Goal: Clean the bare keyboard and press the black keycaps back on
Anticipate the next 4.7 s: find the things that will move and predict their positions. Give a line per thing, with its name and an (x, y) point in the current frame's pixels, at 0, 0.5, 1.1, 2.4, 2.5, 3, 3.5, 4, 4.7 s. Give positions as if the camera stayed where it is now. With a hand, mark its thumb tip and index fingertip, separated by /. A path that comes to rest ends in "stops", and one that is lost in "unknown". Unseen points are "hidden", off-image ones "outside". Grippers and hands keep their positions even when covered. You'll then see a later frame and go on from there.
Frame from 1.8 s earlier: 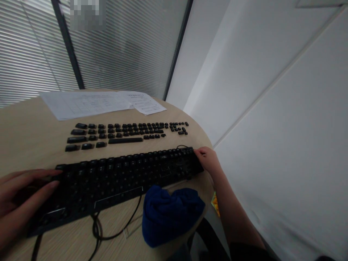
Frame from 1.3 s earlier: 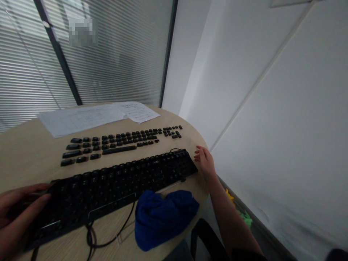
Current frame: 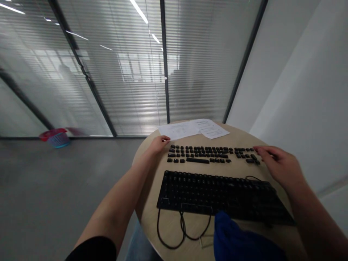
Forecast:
black keycap: (172, 146) (174, 146) (165, 165) (171, 173) (171, 174) (169, 176) (168, 177) stops
left hand: (171, 141)/(170, 138) (172, 146)/(174, 145) (162, 165)/(163, 164) (165, 185)/(170, 181) (165, 185)/(169, 181) (164, 186)/(169, 182) (163, 186)/(169, 182) (164, 186)/(169, 183) (166, 185)/(170, 184)
right hand: (260, 152)/(255, 150) (237, 169)/(232, 167) (230, 173)/(225, 173) (248, 159)/(242, 159) (248, 158)/(243, 159) (247, 163)/(243, 162) (246, 165)/(242, 163) (242, 164)/(238, 163) (238, 167)/(235, 165)

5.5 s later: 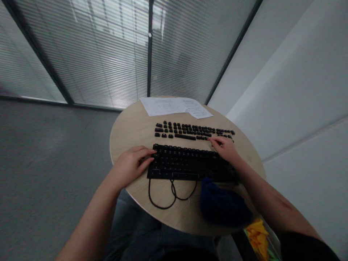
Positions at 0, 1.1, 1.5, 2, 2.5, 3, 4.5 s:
black keycap: (165, 122) (161, 122) (159, 118) (160, 157) (162, 156) hidden hidden
black keycap: (170, 123) (170, 123) (170, 123) (170, 123) (170, 123) hidden (166, 159)
right hand: (211, 141)/(208, 141) (162, 124)/(161, 124) (160, 121)/(159, 120) (163, 160)/(160, 160) (162, 161)/(161, 162) (168, 130)/(164, 130) (167, 162)/(166, 163)

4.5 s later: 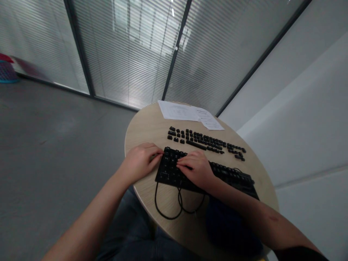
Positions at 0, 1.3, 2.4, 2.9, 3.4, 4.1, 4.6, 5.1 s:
black keycap: (187, 130) (193, 129) (185, 160) (181, 164) stops
left hand: (161, 155)/(163, 156) (160, 155)/(163, 156) (160, 154)/(162, 156) (157, 159)/(158, 161) (158, 172)/(160, 172) (160, 175)/(162, 175) stops
right hand: (177, 166)/(176, 167) (194, 128)/(193, 128) (187, 163)/(184, 164) (182, 166)/(180, 166) (182, 165)/(180, 167) (182, 165)/(179, 167) (183, 167)/(180, 166) (185, 170)/(181, 168)

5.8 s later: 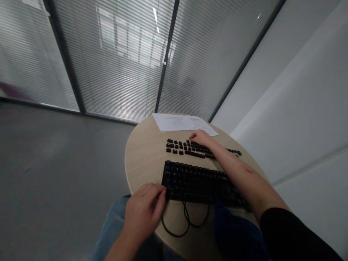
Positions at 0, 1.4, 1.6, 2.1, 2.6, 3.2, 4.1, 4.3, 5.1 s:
black keycap: (190, 140) (189, 177) (188, 176) (191, 174) (192, 177) (191, 176) (192, 174) (190, 176) (190, 176)
right hand: (192, 140)/(190, 140) (190, 179)/(190, 181) (189, 179)/(191, 181) (192, 177)/(190, 177) (194, 180)/(192, 182) (192, 179)/(191, 176) (193, 178)/(189, 172) (193, 178)/(189, 177) (192, 178)/(188, 178)

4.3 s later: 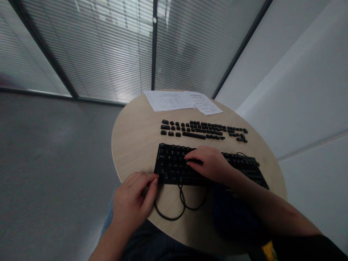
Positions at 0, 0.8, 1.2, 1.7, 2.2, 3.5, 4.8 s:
left hand: (156, 181)/(159, 180) (155, 181)/(159, 180) (155, 182)/(158, 180) (155, 181)/(158, 180) (156, 182)/(158, 181) (168, 162)/(171, 162) (172, 146)/(173, 148)
right hand: (189, 162)/(185, 161) (187, 163)/(184, 162) (187, 161)/(184, 162) (187, 161)/(185, 161) (188, 161)/(188, 162) (191, 170)/(183, 168) (196, 125)/(194, 124)

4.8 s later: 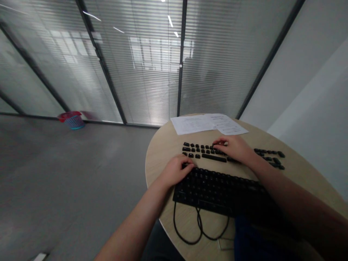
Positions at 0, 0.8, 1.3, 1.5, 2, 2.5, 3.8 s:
black keycap: (214, 146) (209, 181) (209, 182) (210, 183) (209, 177) hidden hidden
black keycap: hidden (217, 143) (217, 143) (217, 143) (217, 143) (221, 142) (216, 182)
right hand: (215, 146)/(213, 145) (208, 184)/(208, 183) (209, 184)/(208, 183) (209, 186)/(208, 184) (216, 183)/(210, 177) (223, 144)/(220, 143) (215, 185)/(215, 187)

